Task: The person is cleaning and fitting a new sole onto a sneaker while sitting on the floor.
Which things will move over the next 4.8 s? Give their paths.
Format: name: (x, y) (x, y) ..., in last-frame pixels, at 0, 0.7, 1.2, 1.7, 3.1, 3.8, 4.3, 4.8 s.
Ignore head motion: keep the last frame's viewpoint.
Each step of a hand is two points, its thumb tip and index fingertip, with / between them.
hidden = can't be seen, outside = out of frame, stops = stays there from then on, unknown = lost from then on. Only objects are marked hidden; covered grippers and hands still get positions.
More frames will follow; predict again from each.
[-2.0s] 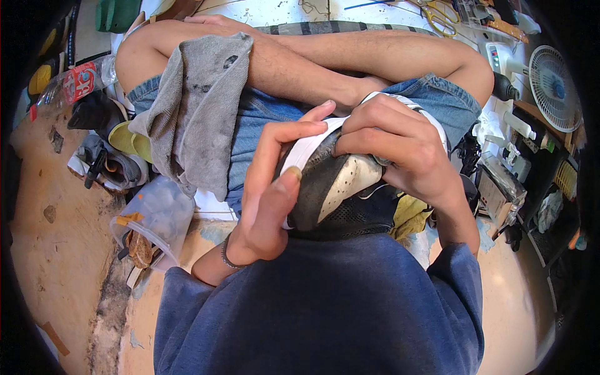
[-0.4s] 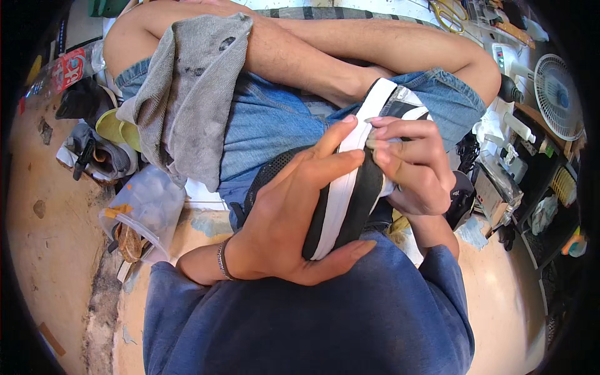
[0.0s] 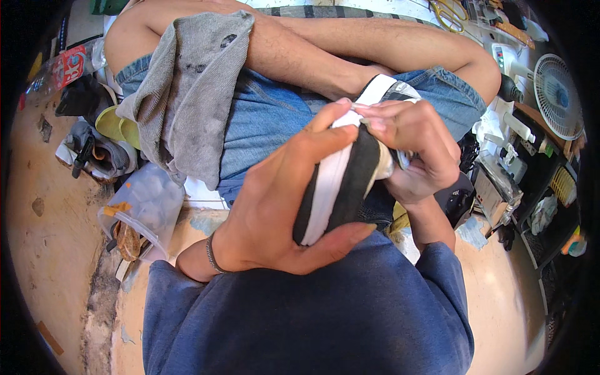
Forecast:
black and white high-top sneaker with white sole: (364, 155) (350, 146) (352, 145) (343, 142) (358, 143) (355, 138) (341, 145) (331, 131)
left hand: (352, 228)/(352, 128) (306, 180)/(303, 134) (309, 183)/(304, 137) (297, 114)/(321, 94) (326, 201)/(343, 109) (314, 193)/(318, 112) (281, 131)/(287, 97) (327, 89)/(340, 74)
right hand: (357, 138)/(371, 126) (347, 152)/(349, 129) (347, 149)/(348, 121) (344, 137)/(339, 118) (345, 154)/(357, 140) (353, 153)/(344, 126) (365, 149)/(355, 131) (361, 135)/(339, 110)

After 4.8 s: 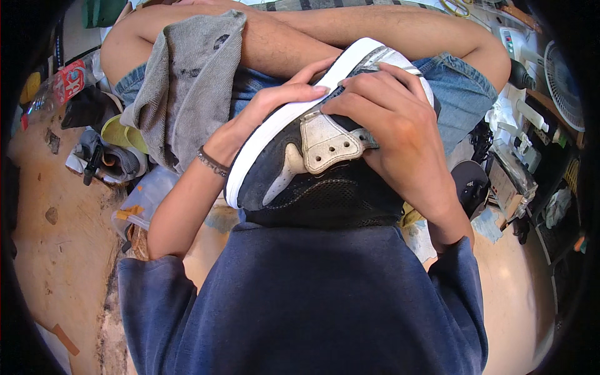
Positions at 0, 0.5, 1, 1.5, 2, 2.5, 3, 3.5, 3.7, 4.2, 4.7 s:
black and white high-top sneaker with white sole: (333, 127) (331, 130) (349, 155) (356, 170) (376, 140) (338, 75) (364, 34) (338, 173) (315, 247) (356, 310) (317, 290)
left hand: (325, 83)/(341, 66) (334, 75)/(349, 57) (348, 96)/(359, 61) (330, 112)/(346, 63) (294, 130)/(293, 38) (244, 104)/(175, 20) (129, 104)/(115, 30) (274, 154)/(202, 115) (242, 263)/(174, 182) (290, 312)/(280, 329) (290, 267)/(251, 269)
right hand: (365, 130)/(338, 106) (365, 128)/(340, 108) (362, 165)/(348, 136) (363, 188)/(347, 170) (431, 144)/(475, 79) (327, 162)/(341, 63) (316, 109)/(360, 60) (372, 150)/(369, 106) (416, 262)/(384, 190) (356, 270)/(342, 285) (322, 238)/(314, 219)

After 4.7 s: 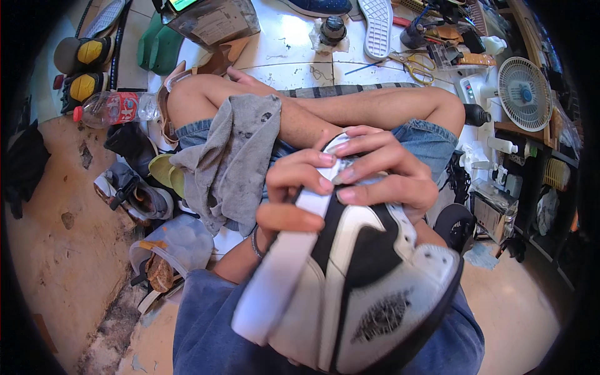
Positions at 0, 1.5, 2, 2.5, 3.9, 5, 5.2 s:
black and white high-top sneaker with white sole: (347, 244) (322, 118) (336, 117) (340, 96) (333, 130) stops
left hand: (328, 235)/(312, 224) (269, 60)/(303, 46) (358, 136)/(365, 106) (318, 103)/(335, 92) (305, 143)/(314, 58) (283, 95)/(267, 81) (279, 106)/(262, 93)
right hand: (346, 214)/(343, 196) (339, 105)/(348, 84) (350, 101)/(359, 103) (360, 89)/(362, 97) (341, 144)/(329, 69) (433, 177)/(434, 163) (386, 170)/(398, 161)

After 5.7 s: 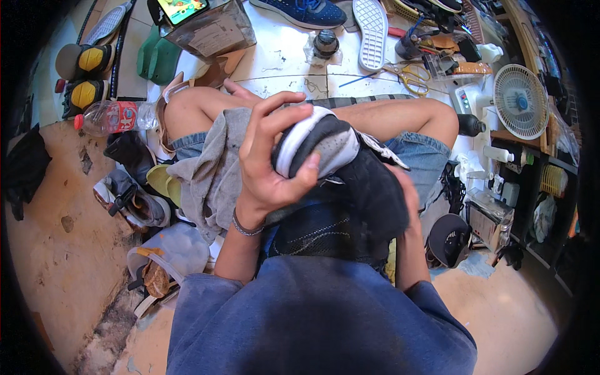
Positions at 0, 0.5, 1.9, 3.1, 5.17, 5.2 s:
black and white high-top sneaker with white sole: (337, 164) (348, 174) (360, 199) (369, 164) (377, 163) (376, 162)
left hand: (315, 156)/(306, 110) (327, 181)/(320, 132) (329, 195)/(353, 167) (323, 177)/(324, 126) (329, 164)/(312, 125) (329, 163)/(312, 124)
right hand: (393, 176)/(368, 179) (246, 110)/(224, 103) (394, 238)/(342, 188) (333, 200)/(327, 172) (339, 215)/(333, 187) (339, 214)/(332, 188)

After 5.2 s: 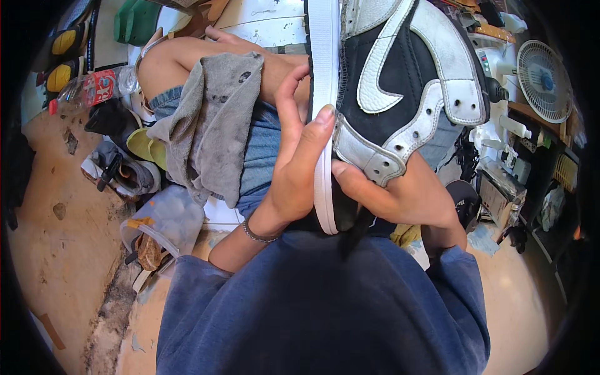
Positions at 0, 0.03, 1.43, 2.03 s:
black and white high-top sneaker with white sole: (389, 112) (388, 110) (379, 125) (359, 103)
left hand: (325, 111)/(304, 64) (325, 110)/(303, 63) (342, 128)/(328, 73) (281, 133)/(255, 61)
right hand: (339, 176)/(331, 141) (339, 176)/(330, 141) (343, 221)/(321, 171) (347, 160)/(330, 112)

